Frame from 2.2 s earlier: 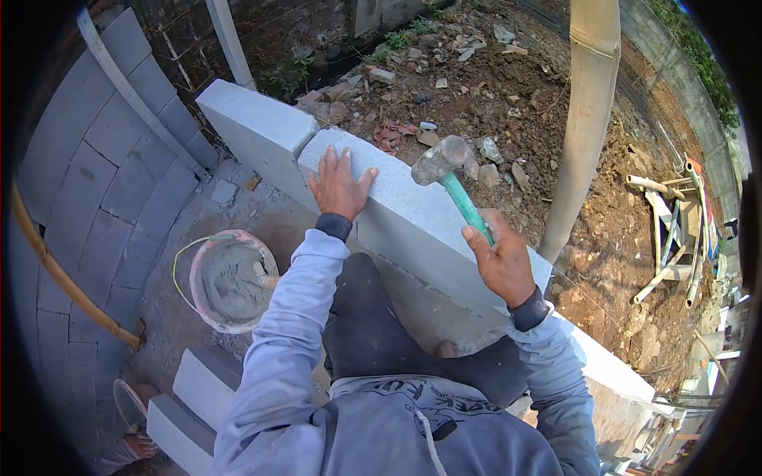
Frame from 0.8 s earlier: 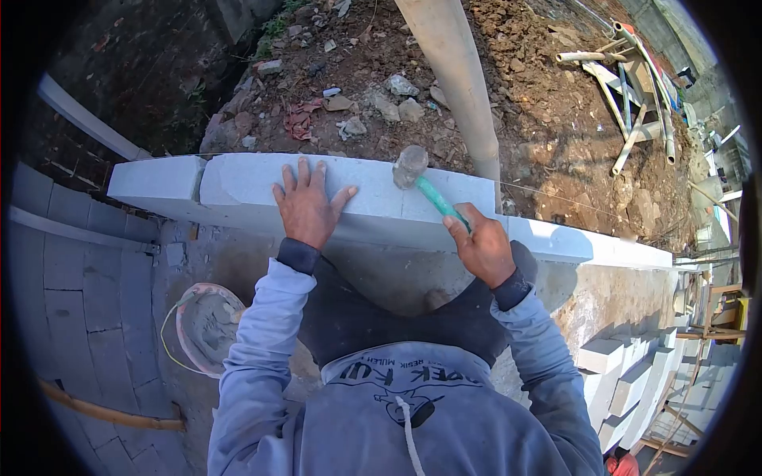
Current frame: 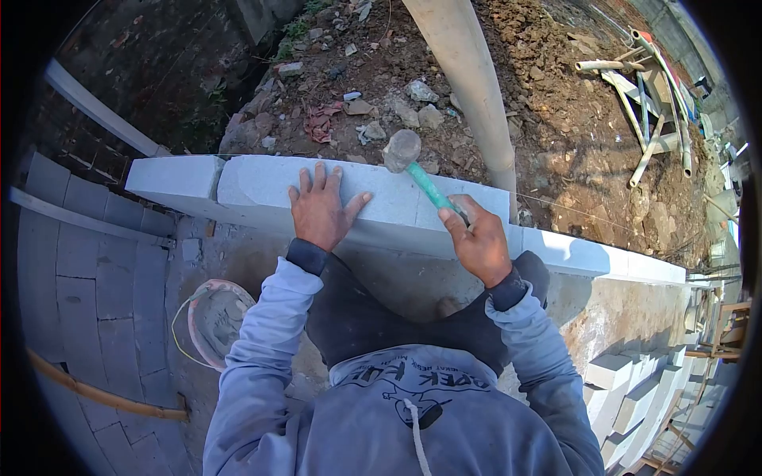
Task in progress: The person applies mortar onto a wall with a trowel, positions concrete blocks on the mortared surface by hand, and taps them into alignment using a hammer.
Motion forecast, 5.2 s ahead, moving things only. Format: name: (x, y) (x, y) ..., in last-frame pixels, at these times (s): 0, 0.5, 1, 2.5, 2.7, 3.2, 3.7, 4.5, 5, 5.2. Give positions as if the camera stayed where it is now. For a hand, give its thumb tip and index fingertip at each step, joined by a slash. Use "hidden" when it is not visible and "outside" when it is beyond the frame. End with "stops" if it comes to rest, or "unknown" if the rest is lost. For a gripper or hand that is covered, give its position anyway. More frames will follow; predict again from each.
hammer with green handle: (425, 184) (398, 188) (423, 226) (510, 279) (527, 284) (521, 282) (520, 279) (394, 237) (347, 224) (417, 265)
left hand: (363, 197)/(335, 169) (345, 192)/(326, 170) (354, 191)/(326, 170) (380, 193)/(327, 183) (381, 193)/(328, 183) (380, 191)/(335, 192) (378, 195)/(325, 188) (317, 200)/(282, 181) (304, 201)/(281, 183) (316, 198)/(281, 179)
right hand: (444, 213)/(449, 208) (425, 213)/(433, 206) (472, 242)/(472, 238) (524, 249)/(513, 260) (542, 253)/(530, 261) (535, 250)/(523, 259) (534, 244)/(524, 255) (428, 224)/(433, 237) (376, 222)/(386, 233) (449, 258)/(449, 267)

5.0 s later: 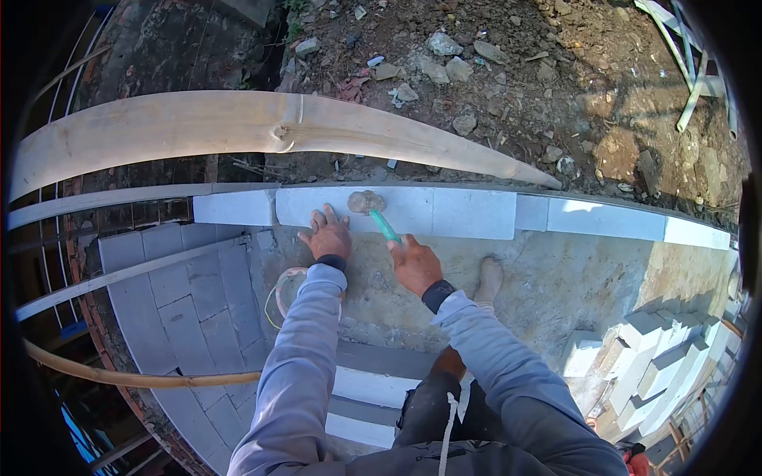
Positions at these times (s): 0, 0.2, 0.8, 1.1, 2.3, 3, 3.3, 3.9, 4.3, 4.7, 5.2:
hammer with green handle: (385, 226) (440, 257) (528, 263) (548, 294) (420, 264) (405, 295) stops
pink mortar bucket with yellow handle: (292, 294) (292, 294) (292, 294) (292, 294) (292, 294) (292, 294) (310, 305) (313, 309) (385, 316) (464, 297) (469, 290)
left hand: (345, 221)/(325, 207) (354, 219)/(323, 206) (359, 218)/(324, 206) (358, 218)/(324, 209) (390, 361)/(399, 362) (363, 372)/(375, 373) (384, 390)/(395, 389) (327, 400)/(341, 396) (363, 413)/(371, 406) (482, 408)/(489, 403) (458, 392)/(462, 388)
right hand: (395, 248)/(408, 246) (447, 275)/(453, 274) (535, 225)/(524, 237) (545, 269)/(540, 280) (426, 291)/(426, 271) (275, 313)/(266, 305) (276, 320)/(268, 316) (312, 340)/(311, 327) (374, 364)/(376, 347) (458, 337)/(461, 323) (501, 309)/(507, 286)

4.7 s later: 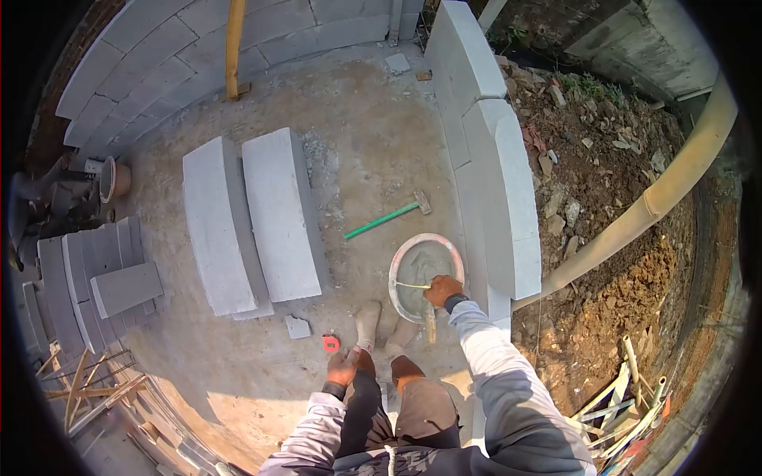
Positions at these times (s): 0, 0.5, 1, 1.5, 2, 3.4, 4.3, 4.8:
trowel with wooden handle: (430, 314) (430, 314) (427, 311) (450, 310) (416, 293) (507, 320) (500, 382) (495, 399)
left hand: (358, 349)/(356, 351) (350, 315)/(348, 316) (397, 287)/(389, 272) (388, 311)/(378, 305) (379, 331)/(375, 327) (452, 354)/(446, 339) (476, 373)/(477, 360) (473, 370)/(474, 358)
right hand: (428, 292)/(434, 288) (447, 315)/(466, 311) (416, 315)/(425, 318) (448, 321)/(457, 317) (406, 313)/(410, 315) (496, 344)/(503, 341) (483, 402)/(494, 401) (475, 415)/(485, 415)

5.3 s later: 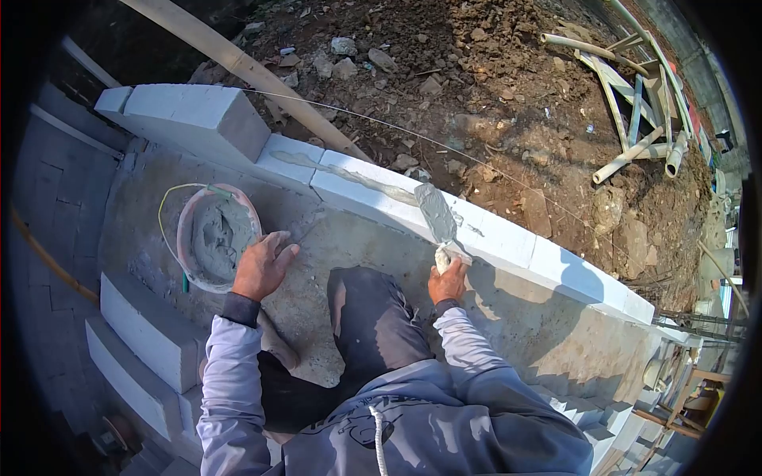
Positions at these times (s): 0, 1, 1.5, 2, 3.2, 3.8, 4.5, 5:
trowel with wooden handle: (442, 228) (414, 233) (270, 179) (360, 198) (392, 229) (219, 227) (216, 249) (239, 230)
left hand: (293, 251)/(285, 235) (290, 255)/(283, 239) (243, 255)/(235, 238) (288, 247)/(278, 234) (275, 229)/(267, 215) (136, 258)/(137, 253) (132, 267)/(133, 265) (129, 268)/(133, 263)
right hand: (435, 268)/(455, 259) (400, 272)/(400, 280) (260, 205)/(281, 205) (362, 230)/(381, 232) (422, 287)/(439, 264) (228, 213)/(229, 207) (233, 242)/(231, 234) (280, 239)/(280, 228)

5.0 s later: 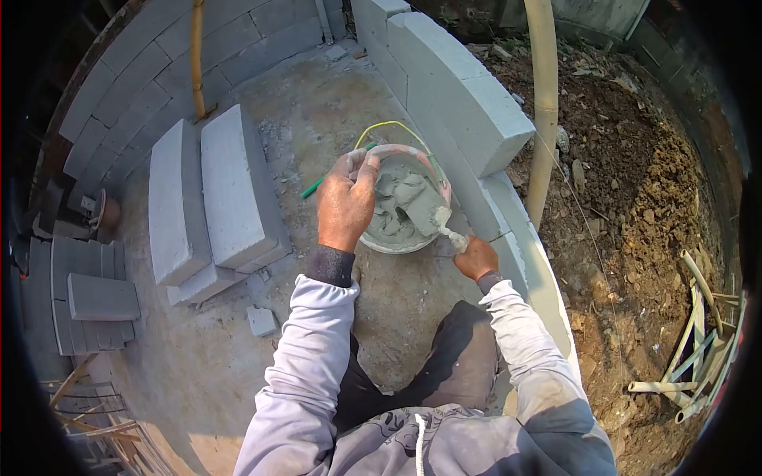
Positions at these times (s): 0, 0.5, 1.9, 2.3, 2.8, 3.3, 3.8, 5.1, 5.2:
trowel with wooden handle: (433, 215) (513, 218) (488, 218) (466, 192) (479, 178) (484, 196) (515, 277) (569, 383) (567, 377)
left hand: (374, 159)/(366, 156) (390, 155)/(389, 153) (455, 188)/(439, 178) (444, 193)/(429, 180) (446, 198)/(432, 186) (451, 201)/(436, 189) (478, 213)/(464, 200) (510, 262)/(506, 245) (507, 262)/(502, 245)
right hand: (462, 255)/(465, 246) (546, 252)/(551, 242) (476, 234)/(473, 237) (450, 206)/(447, 208) (458, 186)/(457, 190) (468, 213)/(469, 214) (505, 322)/(514, 321) (560, 412)/(572, 406) (554, 411)/(562, 406)

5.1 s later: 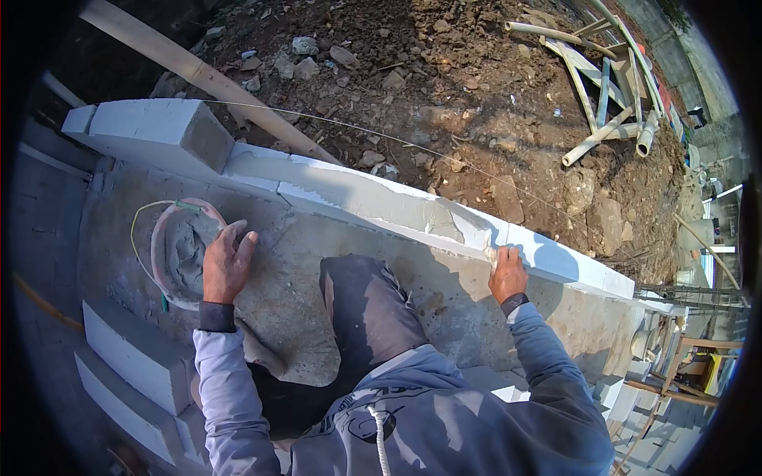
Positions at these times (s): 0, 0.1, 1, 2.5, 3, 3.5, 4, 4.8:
trowel with wooden handle: (476, 236) (471, 230) (451, 239) (233, 262) (154, 284) (141, 329) (142, 343) (145, 363)
light grey concrete block: (138, 353) (138, 353) (138, 353) (138, 353) (138, 353) (138, 353) (134, 346) (159, 319)
left hand: (253, 236)/(243, 224) (251, 239)/(241, 227) (268, 246)/(258, 233) (211, 291)/(199, 277) (165, 287)/(168, 284) (182, 425)/(195, 419) (196, 412)/(208, 401) (188, 416)/(192, 402)
right hand: (496, 267)/(501, 252) (492, 267)/(494, 257) (450, 269)/(455, 272) (263, 300)/(277, 279) (216, 317)/(217, 292) (166, 339)/(173, 317) (94, 309)/(89, 291) (88, 293)/(93, 275)

